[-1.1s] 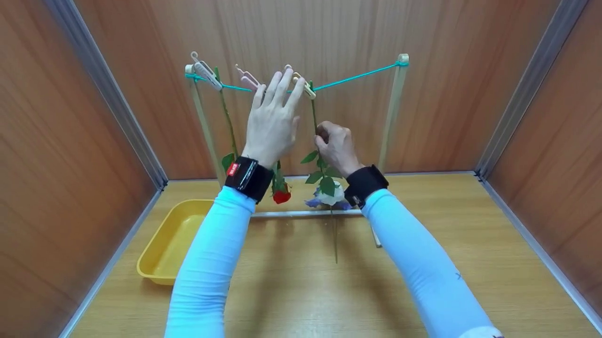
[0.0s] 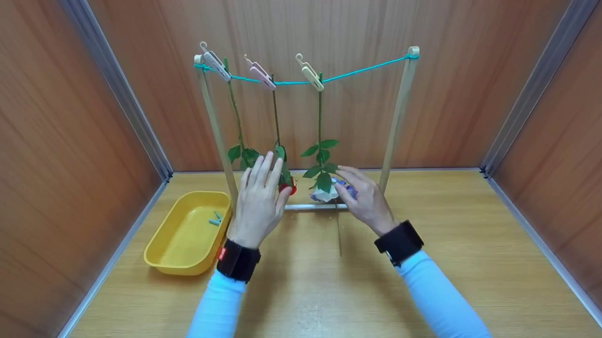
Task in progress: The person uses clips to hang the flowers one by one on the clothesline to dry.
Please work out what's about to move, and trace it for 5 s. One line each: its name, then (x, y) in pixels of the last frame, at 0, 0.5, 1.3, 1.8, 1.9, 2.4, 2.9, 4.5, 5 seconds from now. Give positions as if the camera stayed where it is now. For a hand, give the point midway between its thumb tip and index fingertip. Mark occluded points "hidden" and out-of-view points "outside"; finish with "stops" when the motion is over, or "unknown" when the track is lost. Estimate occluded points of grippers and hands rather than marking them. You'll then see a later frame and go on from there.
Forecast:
left hand: (282, 175) (286, 209) (294, 222) (285, 221) (281, 221) (264, 218) (237, 208) (212, 225) unknown
right hand: (332, 179) (334, 209) (327, 222) (311, 227) (306, 227) (286, 216) (276, 209) (260, 213) (265, 215)

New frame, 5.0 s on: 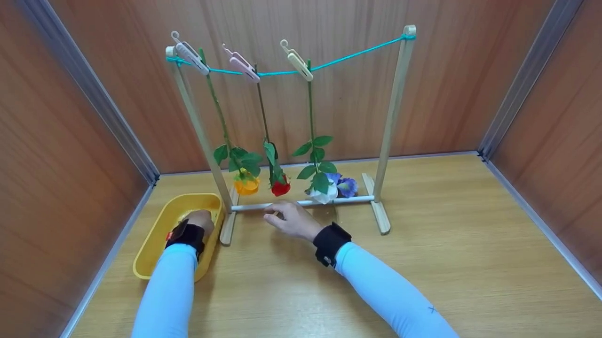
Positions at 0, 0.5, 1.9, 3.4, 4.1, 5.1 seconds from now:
blue clothespin: hidden hidden (286, 218) (308, 230) stops
right hand: (259, 217) (263, 216) (288, 226) (309, 230) (334, 215) (333, 210)

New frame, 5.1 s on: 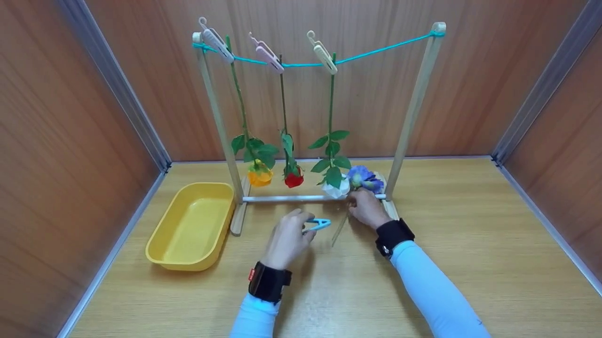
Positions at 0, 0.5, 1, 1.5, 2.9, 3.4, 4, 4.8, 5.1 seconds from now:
blue clothespin: (318, 224) (317, 223) (310, 219) (300, 216) stops
blue-purple flower with thin stem: (357, 190) (363, 192) (364, 202) (377, 202) (366, 208) (366, 210) (366, 210) (358, 222) (360, 221)
left hand: (312, 227) (311, 226) (304, 222) (294, 218) stops
right hand: (345, 206) (349, 207) (349, 202) (345, 207) (337, 217) (337, 219) (338, 220) (339, 213) (342, 212)

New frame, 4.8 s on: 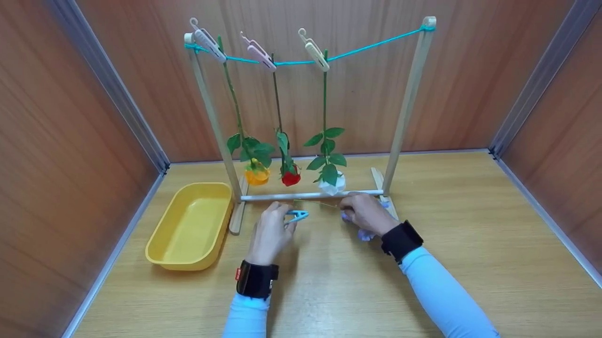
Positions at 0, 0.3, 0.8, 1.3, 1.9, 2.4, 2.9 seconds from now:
blue clothespin: (297, 215) (297, 215) (300, 209) (312, 190) (335, 154) (360, 116) (370, 80)
blue-purple flower with thin stem: (355, 218) (357, 217) (368, 209) (371, 197) (375, 177) (383, 156) (387, 140)
left hand: (291, 217) (292, 215) (294, 209) (305, 190) (327, 155) (348, 117) (358, 84)
right hand: (336, 210) (340, 208) (351, 198) (358, 180) (368, 158) (378, 137) (384, 119)

